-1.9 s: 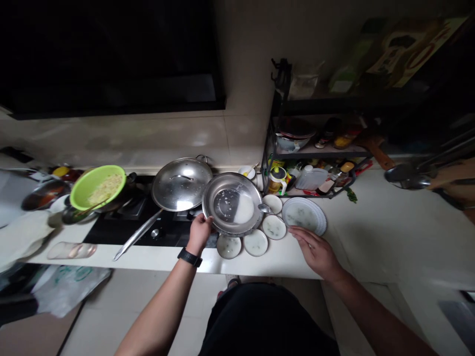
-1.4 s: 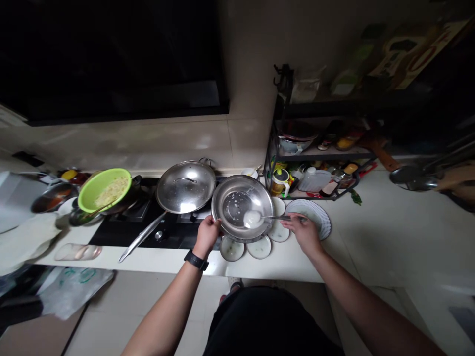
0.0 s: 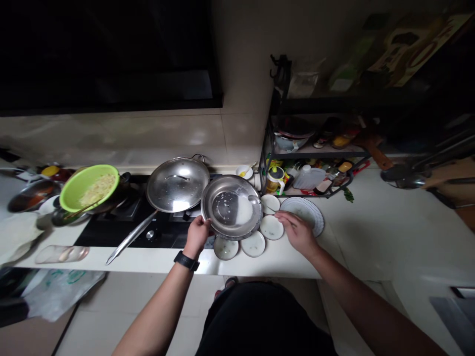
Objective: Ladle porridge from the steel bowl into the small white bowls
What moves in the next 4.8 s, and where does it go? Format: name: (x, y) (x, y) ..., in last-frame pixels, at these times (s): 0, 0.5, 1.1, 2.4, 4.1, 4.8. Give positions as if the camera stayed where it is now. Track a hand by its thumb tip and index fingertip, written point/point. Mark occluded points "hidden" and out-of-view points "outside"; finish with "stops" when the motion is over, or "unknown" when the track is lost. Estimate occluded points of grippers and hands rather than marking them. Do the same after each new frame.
shallow steel bowl: (232, 207) (234, 205) (226, 201) (237, 203) (227, 201) (224, 200)
small steel ladle: (272, 210) (267, 217) (278, 235) (290, 222) (263, 226) (235, 254)
right hand: (281, 218)/(274, 216) (282, 210)/(282, 214) (293, 229)/(291, 232) (310, 220)/(309, 224) (278, 220)/(279, 223) (253, 273)/(238, 274)

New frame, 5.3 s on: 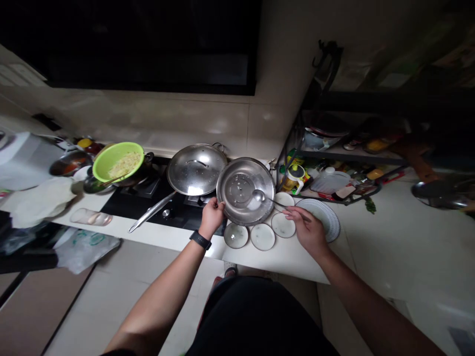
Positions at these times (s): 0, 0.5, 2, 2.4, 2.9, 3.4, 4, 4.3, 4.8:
shallow steel bowl: (246, 191) (255, 195) (259, 199) (259, 200) (254, 196) (257, 197) (248, 195) stops
small steel ladle: (278, 204) (284, 217) (288, 212) (282, 224) (344, 227) (292, 212) (284, 217) (332, 224) (336, 227)
left hand: (225, 201)/(221, 206) (235, 203)/(227, 208) (237, 207)/(231, 213) (237, 208)/(232, 214) (235, 204)/(227, 209) (238, 205)/(230, 209) (231, 205)/(226, 208) stops
right hand: (293, 210)/(287, 208) (302, 213)/(299, 217) (298, 224)/(292, 220) (303, 220)/(303, 223) (359, 236)/(354, 233) (303, 222)/(293, 218) (309, 215)/(307, 220) (362, 228)/(357, 231) (346, 246)/(337, 240)

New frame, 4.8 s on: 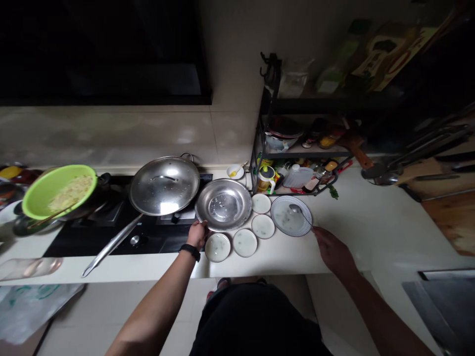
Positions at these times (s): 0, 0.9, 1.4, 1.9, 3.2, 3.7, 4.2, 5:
small steel ladle: (307, 221) (303, 220) (309, 221) (299, 212) (296, 221) (300, 223) (289, 214) (278, 205)
left hand: (210, 219)/(205, 222) (194, 229)/(195, 233) (198, 249)/(199, 250) (201, 249)/(199, 246) unknown
right hand: (316, 236)/(309, 232) (319, 222)/(319, 224) (333, 224)/(332, 229) (321, 212)/(322, 216) (309, 225)/(310, 225) (319, 223)/(320, 227) (310, 212)/(309, 215) (291, 216)/(285, 212)

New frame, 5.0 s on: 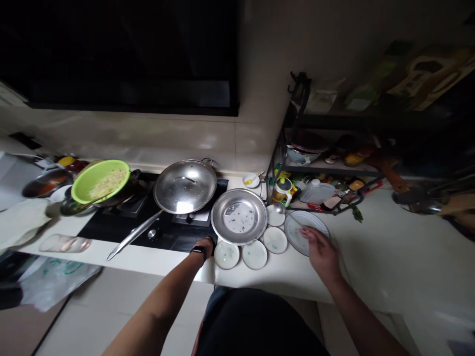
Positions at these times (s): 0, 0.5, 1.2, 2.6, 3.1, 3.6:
small steel ladle: (294, 220) (318, 238) (285, 222) (318, 242) (301, 225) (255, 229)
right hand: (308, 234)/(302, 229) (341, 245)/(339, 248) (300, 219)/(299, 223) (346, 248)/(347, 254) (324, 227)/(324, 231) (265, 239)/(257, 238)

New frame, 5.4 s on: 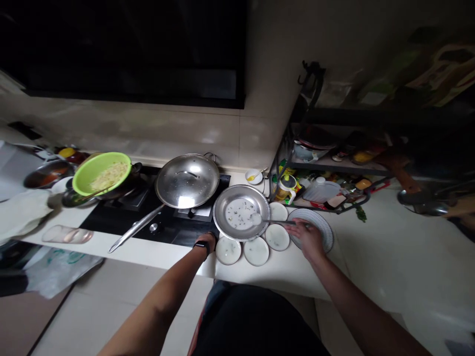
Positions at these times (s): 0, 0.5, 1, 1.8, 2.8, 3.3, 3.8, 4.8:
small steel ladle: (279, 222) (279, 222) (323, 240) (304, 223) (320, 234) (320, 241) (302, 222) (318, 235)
right hand: (293, 216)/(293, 220) (291, 234)/(282, 229) (340, 243)/(338, 245) (324, 223)/(324, 226) (335, 240)/(331, 239) (349, 246)/(349, 251) (322, 223)/(322, 226) (334, 242)/(330, 242)

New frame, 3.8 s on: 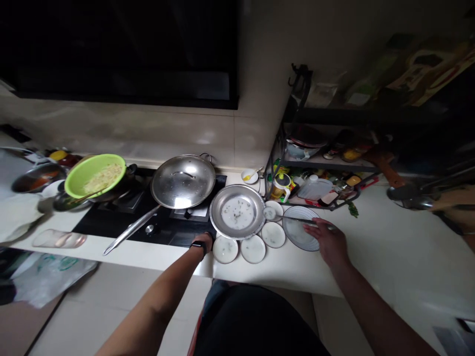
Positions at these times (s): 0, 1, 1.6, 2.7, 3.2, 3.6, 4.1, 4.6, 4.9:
small steel ladle: (296, 219) (312, 230) (314, 229) (307, 225) (314, 239) (312, 227) (259, 219) (302, 222) (313, 237)
right hand: (315, 218)/(315, 222) (326, 237)/(323, 237) (339, 233)/(340, 238) (320, 235)/(315, 232) (339, 243)/(340, 248) (336, 231)/(336, 234) (272, 221)/(268, 222) (316, 232)/(310, 230) (330, 241)/(327, 242)

